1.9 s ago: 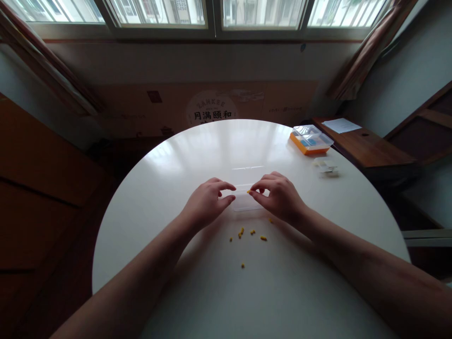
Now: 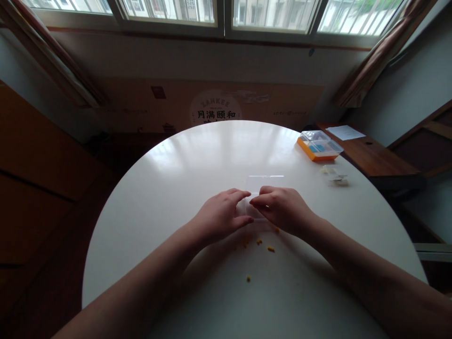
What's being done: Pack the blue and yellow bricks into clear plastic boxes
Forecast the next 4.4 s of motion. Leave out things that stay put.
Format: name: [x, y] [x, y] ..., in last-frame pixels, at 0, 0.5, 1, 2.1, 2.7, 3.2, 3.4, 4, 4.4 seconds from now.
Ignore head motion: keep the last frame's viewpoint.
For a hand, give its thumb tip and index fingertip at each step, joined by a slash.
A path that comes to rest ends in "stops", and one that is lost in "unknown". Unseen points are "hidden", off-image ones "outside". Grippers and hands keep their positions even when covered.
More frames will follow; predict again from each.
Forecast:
small yellow brick: [252, 203] [254, 204] [253, 205] hidden [247, 201] [242, 203] stops
right hand: [257, 207]/[254, 209] [263, 205]/[256, 205] [259, 203]/[256, 204] [257, 208]/[253, 209] [258, 207]/[253, 208] [283, 236]/[277, 245] [284, 246]/[277, 255] [283, 250]/[279, 258] [280, 253]/[275, 261]

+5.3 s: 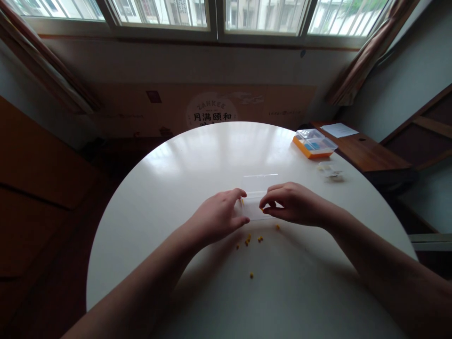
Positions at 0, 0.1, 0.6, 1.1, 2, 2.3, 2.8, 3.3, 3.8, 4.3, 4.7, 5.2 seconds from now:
small yellow brick: [262, 209] [258, 208] [253, 207] [246, 201] stops
small yellow brick: [249, 237] [249, 237] [249, 237] [249, 237] [251, 236] [251, 235] [254, 220] [255, 207] [256, 209] [249, 204] stops
right hand: [269, 212]/[262, 211] [263, 210]/[258, 210] [263, 208]/[256, 211] [257, 205]/[248, 206] [263, 234]/[268, 239] [262, 231]/[267, 237] [261, 220]/[261, 225] [261, 206]/[256, 210] [258, 207]/[257, 207] [257, 208]/[252, 207] stops

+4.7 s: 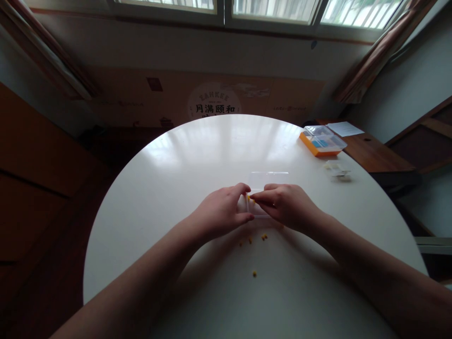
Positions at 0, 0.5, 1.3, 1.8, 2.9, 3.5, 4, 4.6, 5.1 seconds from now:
left hand: [251, 217]/[251, 195] [251, 217]/[251, 195] [251, 217]/[251, 196] [251, 217]/[251, 196] [251, 216]/[250, 196] [250, 220]/[249, 197] [234, 232]/[234, 236] [231, 239]/[228, 241] [231, 240]/[228, 241]
right hand: [260, 204]/[252, 203] [258, 204]/[252, 203] [262, 204]/[252, 202] [261, 202]/[251, 200] [261, 207]/[251, 206] [295, 207]/[282, 207] [281, 233]/[273, 241] [301, 228]/[290, 231] [288, 225]/[292, 234]

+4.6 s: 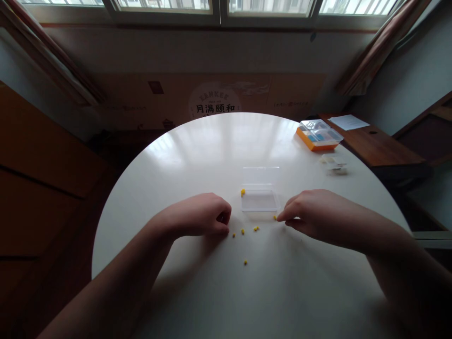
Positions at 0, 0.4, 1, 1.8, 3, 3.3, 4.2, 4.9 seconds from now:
small yellow brick: [275, 218] [273, 219] [262, 196] [250, 198] [244, 194] stops
left hand: [223, 231]/[221, 232] [224, 231]/[221, 232] [240, 203]/[236, 191] [247, 209]/[241, 189] [246, 209]/[241, 191] unknown
right hand: [291, 220]/[282, 223] [279, 218]/[284, 226] [267, 198]/[266, 200] [261, 201]/[253, 202] [255, 199]/[243, 196] stops

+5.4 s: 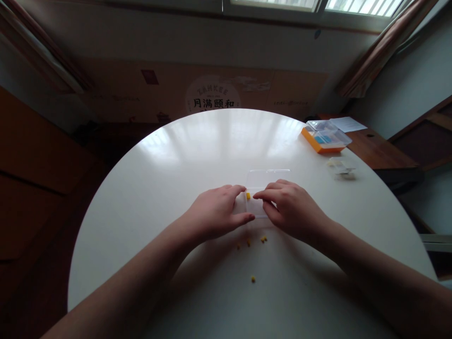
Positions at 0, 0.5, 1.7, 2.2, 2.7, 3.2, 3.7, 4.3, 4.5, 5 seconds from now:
small yellow brick: [249, 243] [249, 243] [249, 242] [253, 238] [259, 201] [256, 202] [253, 203] [250, 201] stops
left hand: [253, 217]/[246, 193] [235, 224]/[232, 222] [233, 243]/[241, 255] [233, 238]/[240, 247] [233, 228]/[239, 237] [231, 228]/[235, 234] [228, 226]/[230, 238] stops
right hand: [267, 201]/[253, 199] [279, 235]/[272, 242] [262, 243]/[256, 249] [265, 241]/[266, 247] [266, 203]/[261, 205] [270, 198]/[261, 199] [266, 206]/[253, 205] [265, 202]/[252, 201] [263, 204]/[252, 205] [263, 206]/[251, 207]

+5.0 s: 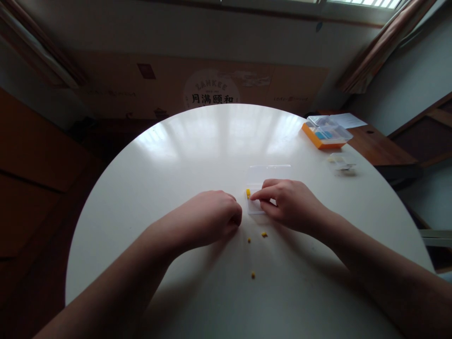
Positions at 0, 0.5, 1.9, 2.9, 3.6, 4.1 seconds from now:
left hand: [230, 223]/[230, 234] [230, 223]/[231, 233] [264, 195]/[257, 187] [251, 201]/[243, 207] [254, 202]/[246, 202] [253, 202]/[246, 202]
right hand: [263, 202]/[251, 203] [261, 202]/[250, 203] [269, 200]/[260, 196] [260, 197]/[257, 201] [263, 199]/[251, 198] [265, 198]/[251, 195]

